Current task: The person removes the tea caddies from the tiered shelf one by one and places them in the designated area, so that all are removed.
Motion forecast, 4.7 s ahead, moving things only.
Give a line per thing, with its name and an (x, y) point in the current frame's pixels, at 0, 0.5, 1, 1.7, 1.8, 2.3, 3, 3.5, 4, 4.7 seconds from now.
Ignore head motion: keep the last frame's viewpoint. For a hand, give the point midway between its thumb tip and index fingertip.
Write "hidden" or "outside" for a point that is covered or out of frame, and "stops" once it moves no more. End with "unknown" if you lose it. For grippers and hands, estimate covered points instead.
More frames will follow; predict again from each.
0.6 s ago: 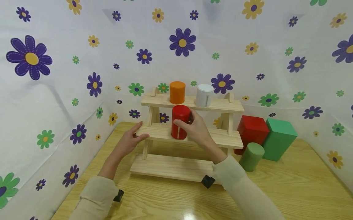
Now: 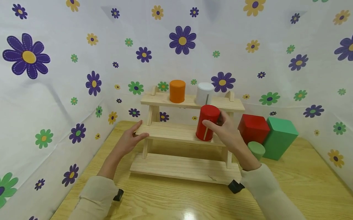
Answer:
red cylindrical tea caddy: (207, 123) (228, 124) (250, 128) (274, 134) (278, 135) (294, 140) (288, 153) (281, 158) (279, 161) (277, 160)
right hand: (207, 115) (227, 116) (249, 119) (273, 126) (277, 127) (294, 132) (285, 144) (279, 149) (277, 153) (294, 143)

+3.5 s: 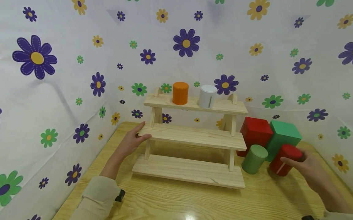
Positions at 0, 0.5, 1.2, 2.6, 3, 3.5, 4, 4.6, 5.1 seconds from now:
right hand: (282, 152) (280, 156) (298, 146) (253, 120) (238, 114) (226, 109) (218, 100) (208, 94) (205, 91)

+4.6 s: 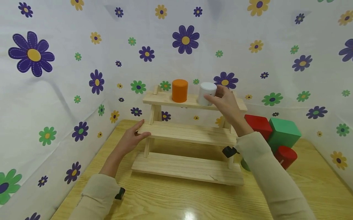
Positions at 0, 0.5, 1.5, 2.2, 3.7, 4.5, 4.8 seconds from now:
white cylindrical tea caddy: (207, 94) (207, 94) (224, 102) (248, 117) (276, 150) (264, 172) (261, 177)
right hand: (208, 91) (205, 89) (223, 96) (244, 110) (270, 142) (263, 165) (259, 169)

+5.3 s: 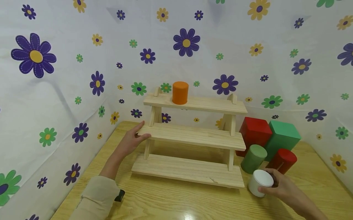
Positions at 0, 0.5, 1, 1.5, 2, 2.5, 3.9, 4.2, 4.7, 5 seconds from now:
right hand: (258, 175) (258, 176) (264, 163) (256, 142) (235, 120) (222, 106) (194, 92) (185, 91) (178, 89) (178, 89)

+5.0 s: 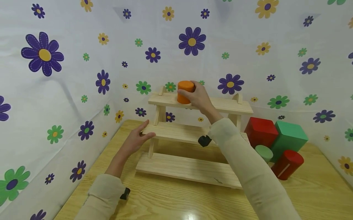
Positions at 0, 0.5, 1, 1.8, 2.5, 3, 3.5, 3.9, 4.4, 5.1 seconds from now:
orange cylindrical tea caddy: (185, 92) (200, 98) (221, 111) (263, 132) (291, 148) (308, 156) (319, 165) (306, 177) (297, 185) (292, 189)
right hand: (183, 88) (198, 92) (219, 106) (260, 124) (288, 140) (303, 147) (314, 155) (302, 168) (294, 176) (289, 181)

